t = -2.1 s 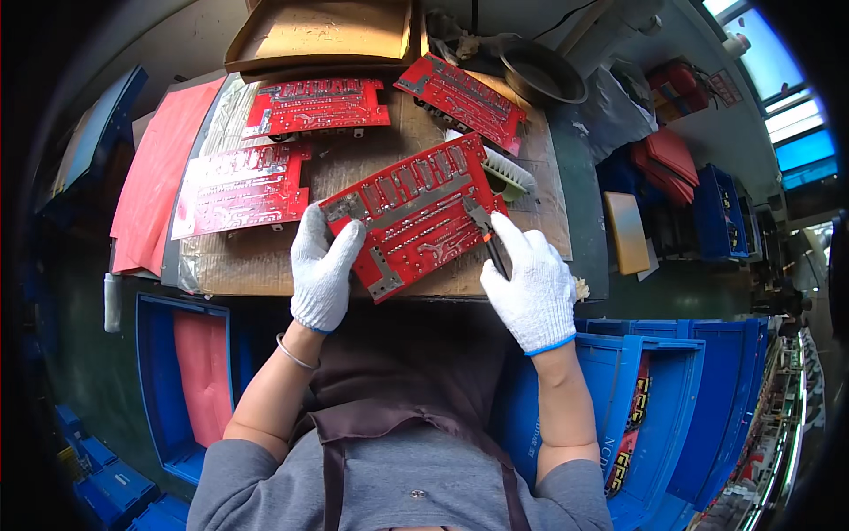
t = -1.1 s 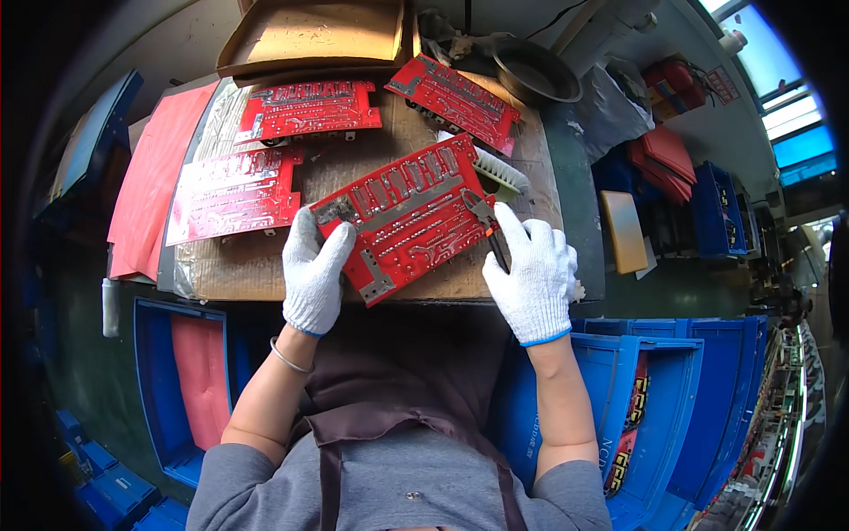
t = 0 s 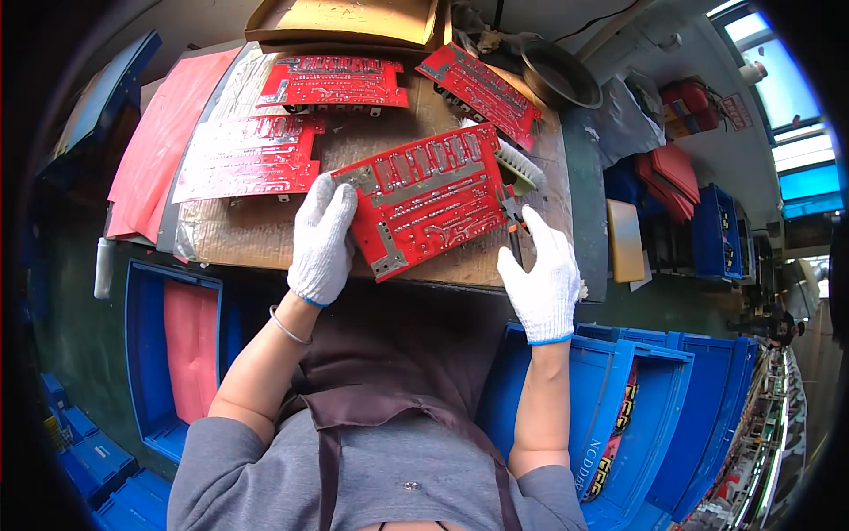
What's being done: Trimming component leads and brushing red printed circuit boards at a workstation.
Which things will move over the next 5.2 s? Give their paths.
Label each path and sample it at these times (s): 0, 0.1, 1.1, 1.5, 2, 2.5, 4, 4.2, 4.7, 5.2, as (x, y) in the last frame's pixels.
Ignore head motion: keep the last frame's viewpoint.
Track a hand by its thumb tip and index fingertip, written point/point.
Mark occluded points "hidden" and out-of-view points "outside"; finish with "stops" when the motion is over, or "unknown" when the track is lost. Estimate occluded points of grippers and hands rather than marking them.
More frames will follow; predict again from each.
red printed circuit board: (421, 202) (422, 201) (430, 222) stops
black and orange wire cutters: (513, 228) (509, 224) (506, 299) (485, 310) (461, 305) (480, 307) (464, 284) (464, 292) (463, 289) (440, 292)
left hand: (345, 187)/(350, 188) (347, 183)/(351, 184) (347, 176)/(349, 168) (347, 181)/(349, 170) (352, 184)/(357, 176) (353, 187)/(358, 179) (354, 184)/(359, 180) (356, 187)/(363, 181) stops
right hand: (506, 252)/(527, 211) (505, 247)/(524, 206) (495, 323)/(520, 282) (480, 334)/(499, 292) (458, 330)/(476, 288) (477, 335)/(493, 291) (461, 310)/(484, 260) (461, 316)/(483, 268) (461, 313)/(481, 264) (435, 321)/(456, 271)

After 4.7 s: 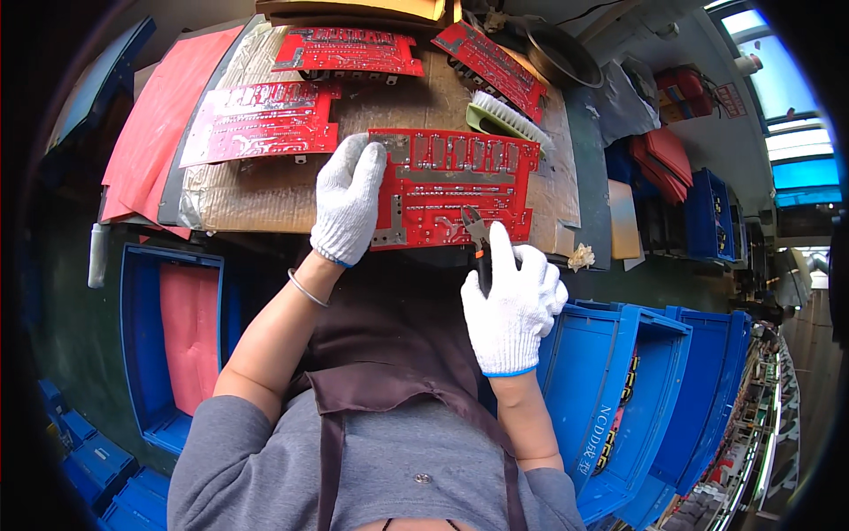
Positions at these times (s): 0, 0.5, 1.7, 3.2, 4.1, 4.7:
black and orange wire cutters: (479, 252) (459, 252) (433, 227) (541, 215) (555, 230) (555, 233)
left hand: (377, 149)/(380, 146) (374, 148)/(385, 147) (375, 152)/(382, 141) (385, 119)/(378, 112) stops
right hand: (477, 277)/(497, 227) (454, 283)/(476, 232) (438, 255)/(445, 203) (542, 237)/(552, 198) (559, 251)/(559, 214) (557, 258)/(556, 220)

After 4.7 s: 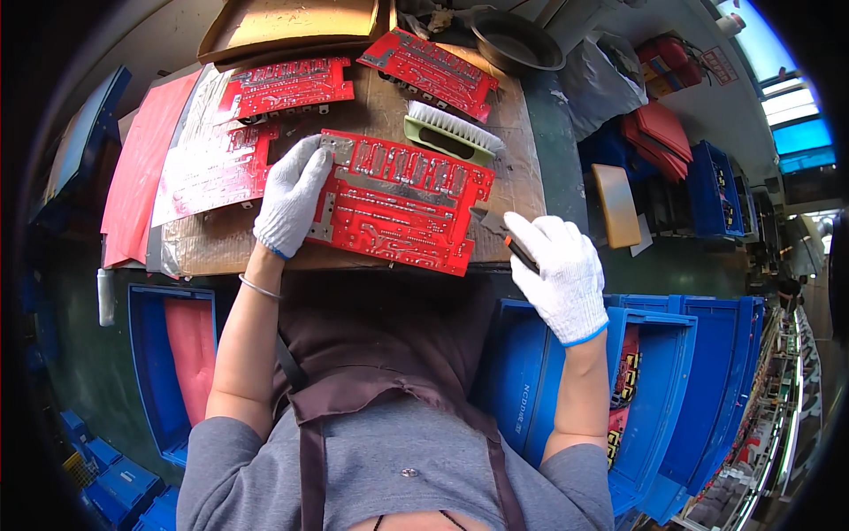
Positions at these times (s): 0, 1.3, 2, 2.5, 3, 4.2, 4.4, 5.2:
black and orange wire cutters: (509, 239) (511, 229) (518, 231) (507, 249) (536, 201) (533, 214) (530, 220) (543, 209)
right hand: (515, 266)/(508, 225) (526, 246)/(511, 206) (529, 248)/(521, 209) (515, 267)/(504, 229) (542, 223)/(540, 187) (542, 237)/(534, 191) (544, 241)/(534, 197) (551, 233)/(546, 190)

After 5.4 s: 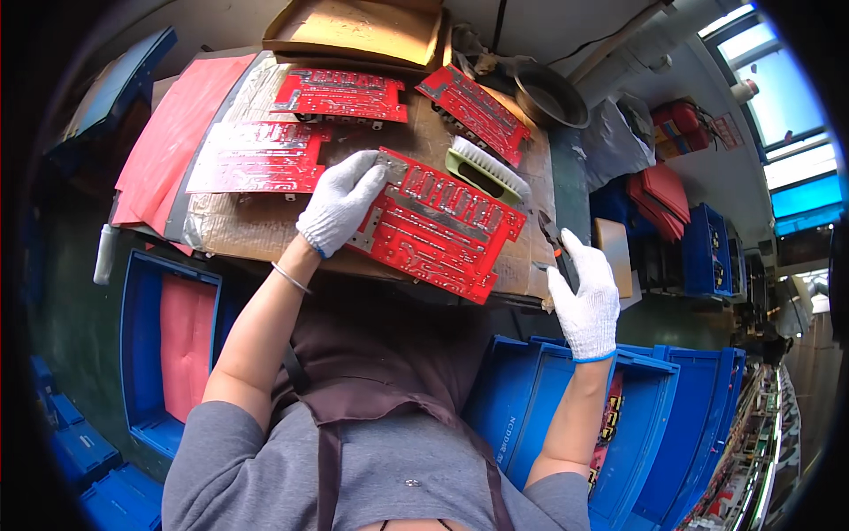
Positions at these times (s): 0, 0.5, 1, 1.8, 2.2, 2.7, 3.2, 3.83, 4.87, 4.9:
red printed circuit board: (438, 227) (433, 222) (422, 226) (429, 245) stops
black and orange wire cutters: (558, 250) (530, 213) (424, 210) (364, 248) (391, 240) (387, 248) (384, 247) (429, 236) (471, 237) (475, 237)
left hand: (379, 173)/(380, 161) (377, 180)/(379, 160) (373, 204)/(381, 177) (369, 246)/(372, 216) (372, 245)/(373, 208) stops
right hand: (555, 274)/(565, 236) (516, 233)/(532, 192) (421, 239)/(431, 189) (363, 275)/(376, 227) (386, 268)/(404, 221) (384, 276)/(400, 230) (382, 276)/(397, 226) (419, 264)/(441, 222) (464, 261)/(486, 224) (467, 260)/(489, 223)

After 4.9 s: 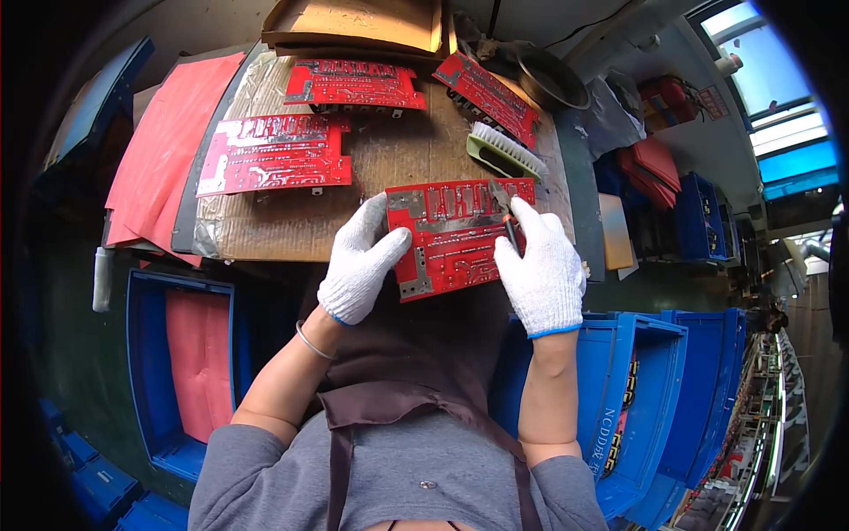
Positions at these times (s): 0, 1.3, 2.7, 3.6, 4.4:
red printed circuit board: (462, 235) (490, 206) (457, 206) stops
black and orange wire cutters: (507, 219) (559, 281) (517, 271) (520, 275) (510, 256)
left hand: (402, 233)/(394, 198) (571, 153)/(531, 144) (552, 205)/(531, 184) (553, 206)/(529, 182) (553, 199)/(529, 177)
right hand: (501, 242)/(518, 205) (546, 305)/(566, 268) (525, 289)/(524, 248) (523, 296)/(522, 256) (516, 277)/(516, 234)

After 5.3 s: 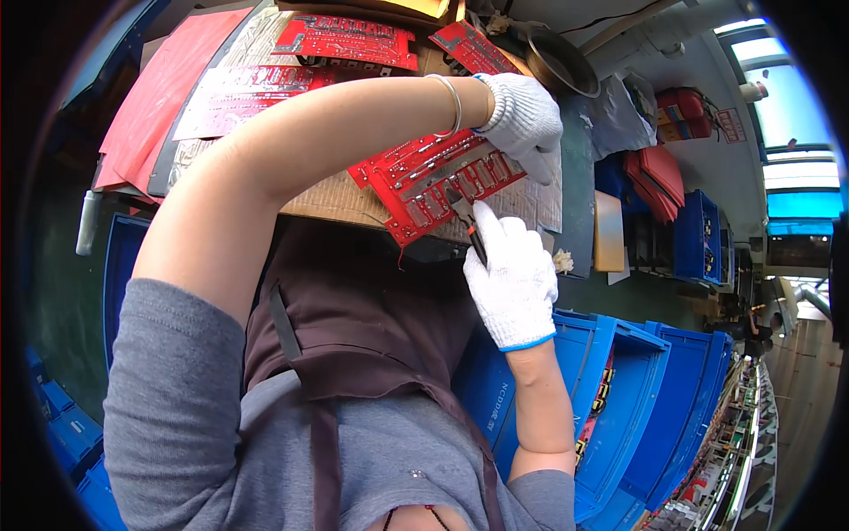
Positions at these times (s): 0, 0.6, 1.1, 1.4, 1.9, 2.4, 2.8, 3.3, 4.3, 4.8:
red printed circuit board: (438, 173) (437, 171) (426, 169) (392, 161) (400, 218) (400, 222) (407, 223) (409, 224) (403, 217) (408, 192)
black and orange wire cutters: (472, 230) (476, 226) (467, 224) (476, 246) (404, 244) (472, 246) (491, 241) (438, 243) (564, 217) (564, 217)
left hand: (543, 182)/(520, 153) (543, 176)/(518, 149) (535, 162)/(503, 131) (441, 58)/(400, 82) (306, 162)/(322, 180) (305, 176)/(318, 196) (316, 173)/(327, 193) (323, 175)/(331, 193) (328, 189)/(332, 186) (323, 171)/(336, 167)
right hand: (475, 254)/(481, 210) (476, 250)/(482, 203) (462, 250)/(477, 206) (459, 268)/(489, 231) (399, 270)/(424, 222) (458, 270)/(490, 233) (471, 265)/(504, 224) (424, 271)/(446, 230) (497, 171)/(499, 151) (504, 139)/(504, 111)

